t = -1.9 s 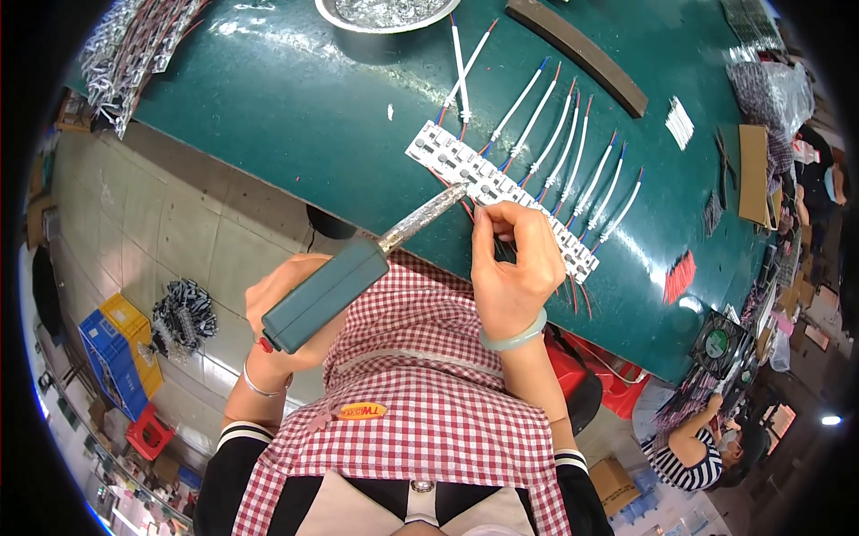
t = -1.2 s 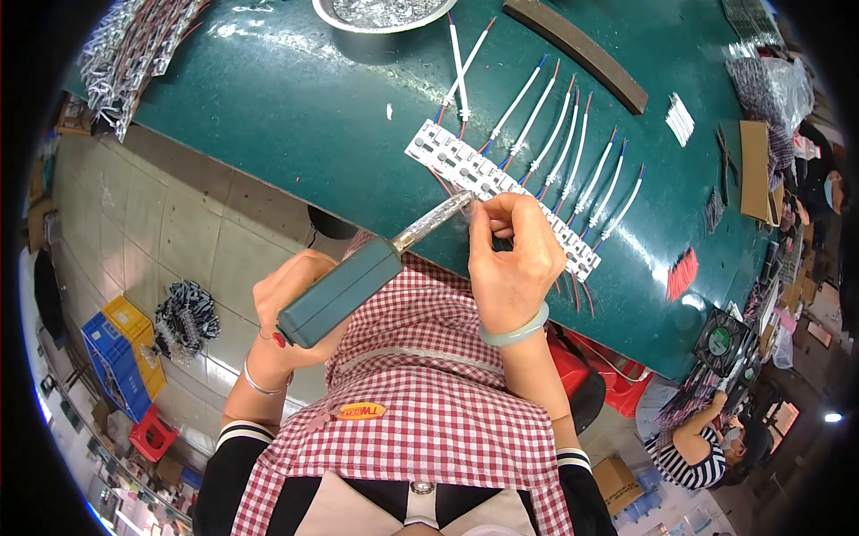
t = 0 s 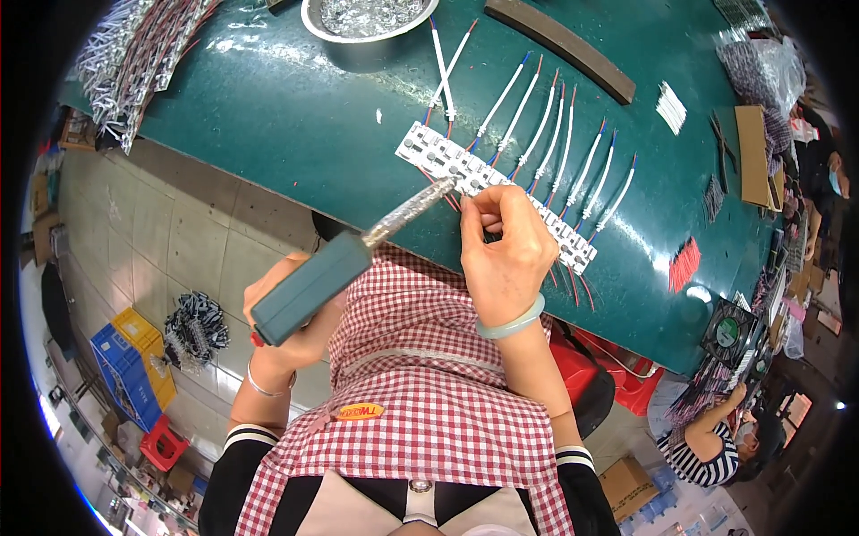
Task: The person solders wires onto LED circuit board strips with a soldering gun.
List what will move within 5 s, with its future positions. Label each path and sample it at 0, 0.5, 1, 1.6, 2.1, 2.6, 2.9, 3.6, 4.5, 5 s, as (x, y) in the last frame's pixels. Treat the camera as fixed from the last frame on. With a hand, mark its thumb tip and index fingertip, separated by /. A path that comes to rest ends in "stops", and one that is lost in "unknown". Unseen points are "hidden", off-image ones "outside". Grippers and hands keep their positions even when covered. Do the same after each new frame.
green soldering gun: (334, 265) (264, 237) (259, 213) (253, 219) (259, 226) (283, 242) (306, 256) (325, 259) stops
short gray wires: hidden hidden hidden hidden hidden (448, 206) (433, 190) stops
left hand: (336, 294)/(330, 277) (307, 287)/(275, 227) (292, 265)/(270, 207) (292, 269)/(259, 208) (301, 275)/(268, 220) (317, 289)/(288, 239) (320, 292)/(309, 266) (330, 292)/(316, 267) (326, 290)/(317, 268) (323, 294)/(314, 276)
right hand: (473, 199)/(482, 205) (460, 207)/(470, 205) (686, 224)/(686, 222) (704, 206)/(709, 202) (714, 208)/(715, 210) (463, 218)/(462, 209) (447, 206)/(445, 197) (449, 207)/(450, 198) (447, 205)/(443, 192) (447, 201)/(442, 187)

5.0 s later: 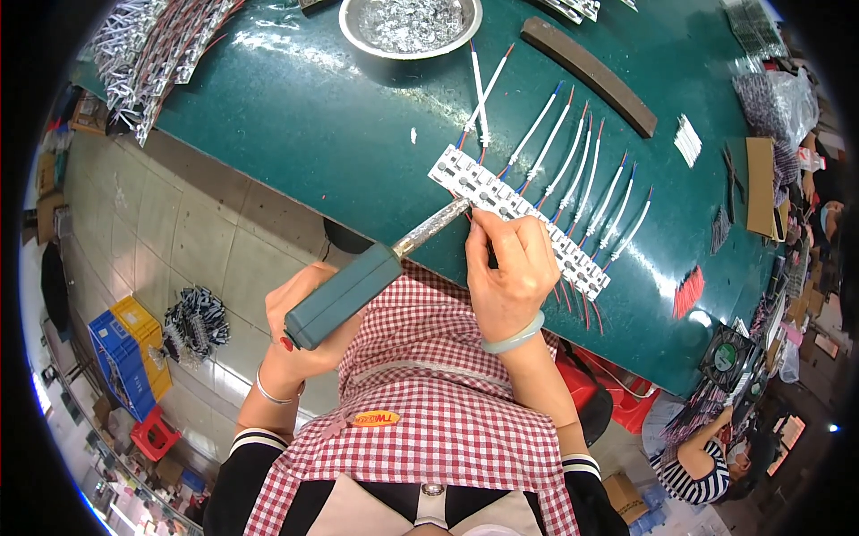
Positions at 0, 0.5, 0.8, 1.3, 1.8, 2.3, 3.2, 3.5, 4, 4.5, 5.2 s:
green soldering gun: (364, 275) (340, 280) (333, 275) (329, 280) (369, 320) (371, 319) (331, 310) (342, 311) (355, 313) (326, 318) (307, 185)
white LED circuit board strip with wires: (521, 210) (521, 210) (521, 210) (525, 242) stops
short gray wires: (471, 208) (470, 208) (478, 226) (493, 265) (477, 245) (474, 243) (475, 252) (461, 234) (457, 234) (461, 231) hidden
left hand: (353, 307)/(346, 290) (347, 308)/(340, 286) (343, 306)/(335, 281) (340, 309)/(333, 286) (369, 340)/(363, 319) (365, 335)/(359, 318) (345, 331)/(339, 314) (349, 332)/(344, 318) (348, 336)/(345, 323) (341, 332)/(338, 320) (338, 220)/(337, 176)
right hand: (481, 224)/(480, 212) (482, 221)/(482, 211) (493, 240)/(492, 230) (507, 279)/(506, 269) (490, 266)/(487, 250) (488, 264)/(487, 247) (485, 266)/(488, 259) (468, 244)/(474, 248) (464, 248)/(471, 254) (466, 244)/(473, 247) (670, 262)/(679, 257)

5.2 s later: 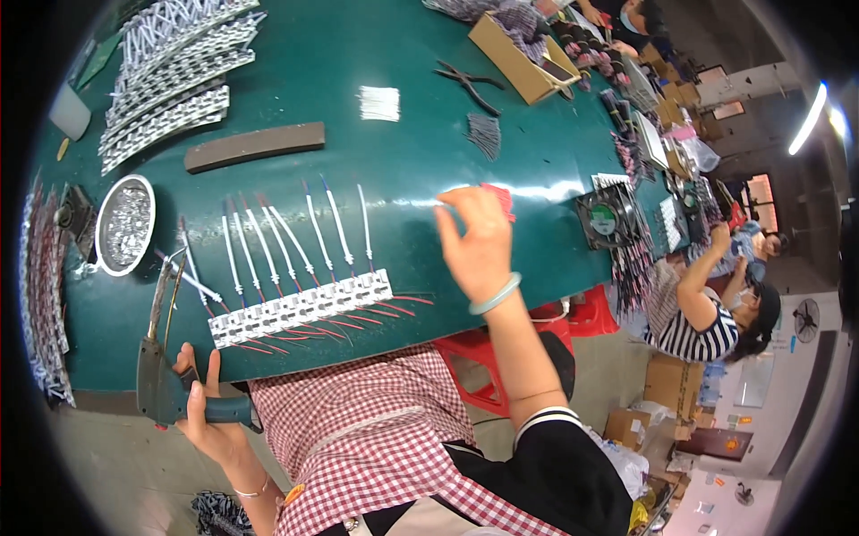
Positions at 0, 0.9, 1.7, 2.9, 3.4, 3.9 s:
green soldering gun: (161, 375) (171, 399) (275, 401) (302, 399) (186, 366) (211, 398)
white LED circuit board strip with wires: (299, 310) (299, 310) (299, 310) (299, 310) (279, 316) (262, 313)
small bunch of short white wires: hidden hidden hidden (384, 293) (366, 292) (366, 319)
left hand: (191, 385)/(174, 356) (213, 404)/(183, 377) (316, 423)/(283, 392) (332, 417)/(315, 399) (220, 375)/(183, 352) (258, 412)/(223, 390)
right hand: (442, 211)/(444, 200) (372, 119)/(372, 118) (428, 269)/(433, 267) (403, 295)/(391, 289) (380, 290)/(373, 286) (384, 316)/(372, 314)

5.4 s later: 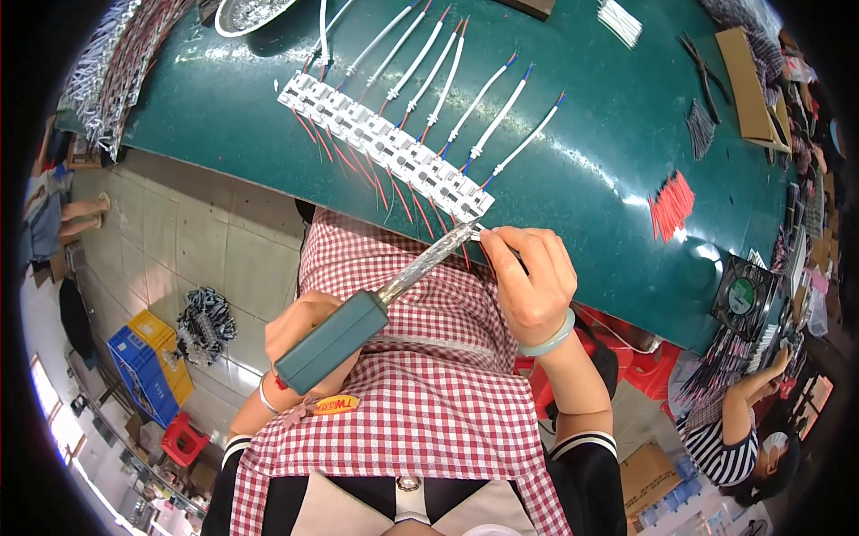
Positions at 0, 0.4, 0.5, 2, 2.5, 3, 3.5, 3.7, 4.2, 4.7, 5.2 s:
green soldering gun: (353, 322) (345, 315) (346, 314) (333, 308) (339, 300) (354, 298) (339, 302) (333, 298) (324, 290) (328, 285) (337, 284)
small bunch of short white wires: (478, 233) (478, 237) (474, 233) (467, 225) (454, 211) (465, 212) (465, 211) (462, 210) (446, 197) stops
left hand: (360, 326)/(350, 311) (353, 328)/(344, 303) (351, 328)/(345, 306) (340, 319)/(333, 299) (342, 315)/(335, 297) (347, 314)/(343, 299) (338, 312)/(331, 297) (335, 313)/(325, 293) (324, 310)/(318, 284) (331, 299)/(322, 282) (332, 302)/(322, 283)
right hand: (493, 251)/(490, 235) (493, 257)/(492, 236) (490, 252)/(488, 231) (487, 244)/(483, 220) (478, 233)/(465, 210) (489, 234)/(478, 211) (490, 231)/(478, 211) (489, 229)/(476, 209) (472, 215)/(459, 196) stops

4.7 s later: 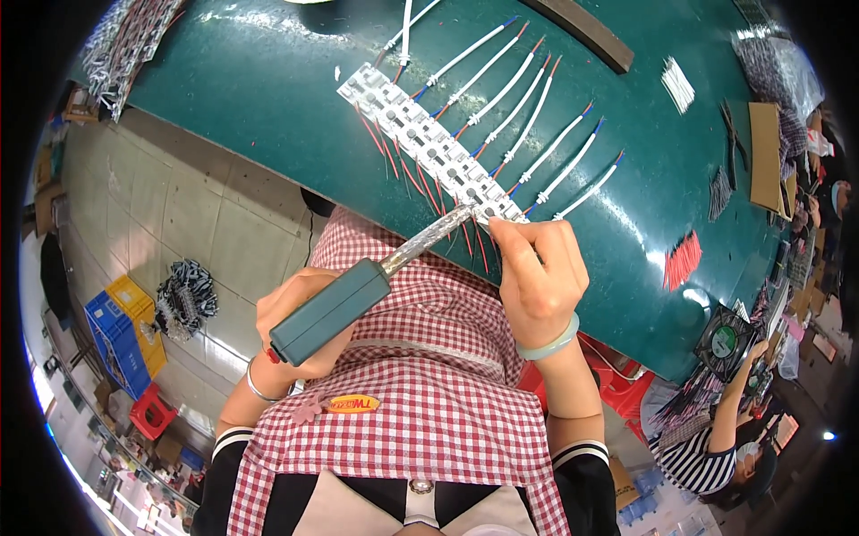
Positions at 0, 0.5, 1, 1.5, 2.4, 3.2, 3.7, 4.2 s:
green soldering gun: (354, 291) (362, 290) (341, 295) (363, 291) (332, 286) (352, 282) (327, 287) (326, 275)
small bunch of short white wires: (485, 218) (486, 218) (485, 215) (489, 220) (477, 210) (476, 207) (474, 205) (461, 193)
left hand: (354, 304)/(349, 287) (354, 307)/(348, 287) (342, 305)/(336, 284) (353, 311)/(346, 287) (331, 298)/(329, 280) (340, 302)/(332, 281) (329, 298)/(321, 273) (320, 292)/(314, 267)
right hand: (504, 243)/(497, 220) (507, 243)/(499, 220) (505, 239)/(497, 217) (506, 245)/(502, 223) (499, 232)/(490, 212) (497, 228)/(487, 208) (497, 226)/(488, 208) (482, 207)/(476, 198)

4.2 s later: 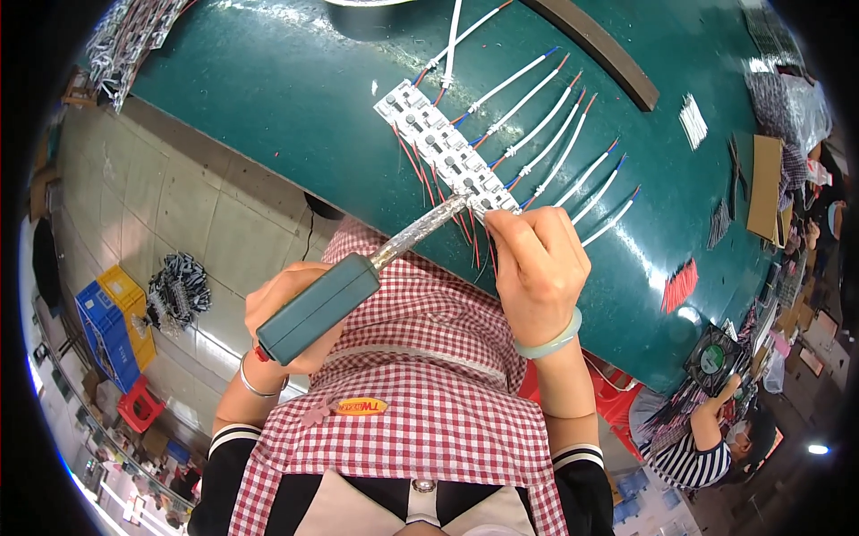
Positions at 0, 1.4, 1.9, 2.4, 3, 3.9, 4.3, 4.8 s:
green soldering gun: (342, 287) (335, 280) (344, 274) (310, 280) (287, 259) (299, 260) (316, 260) (329, 256)
small bunch of short white wires: (481, 213) (474, 198) (469, 196) hidden hidden hidden hidden hidden
small bunch of short white wires: hidden hidden hidden hidden (679, 120) (456, 186) (453, 182) (452, 179)
left hand: (334, 304)/(331, 279) (330, 298)/(324, 273) (333, 292)/(329, 271) (320, 292)/(314, 274) (308, 277)/(300, 255) (312, 272)/(305, 251) (317, 280)/(308, 250) (322, 276)/(315, 253)
right hand: (499, 227)/(497, 220) (490, 212)/(492, 204) (483, 211)/(484, 203) (490, 211)/(489, 205) (678, 125)/(684, 122) (475, 201)/(469, 188) (465, 195)/(463, 185) (465, 196)/(462, 179)

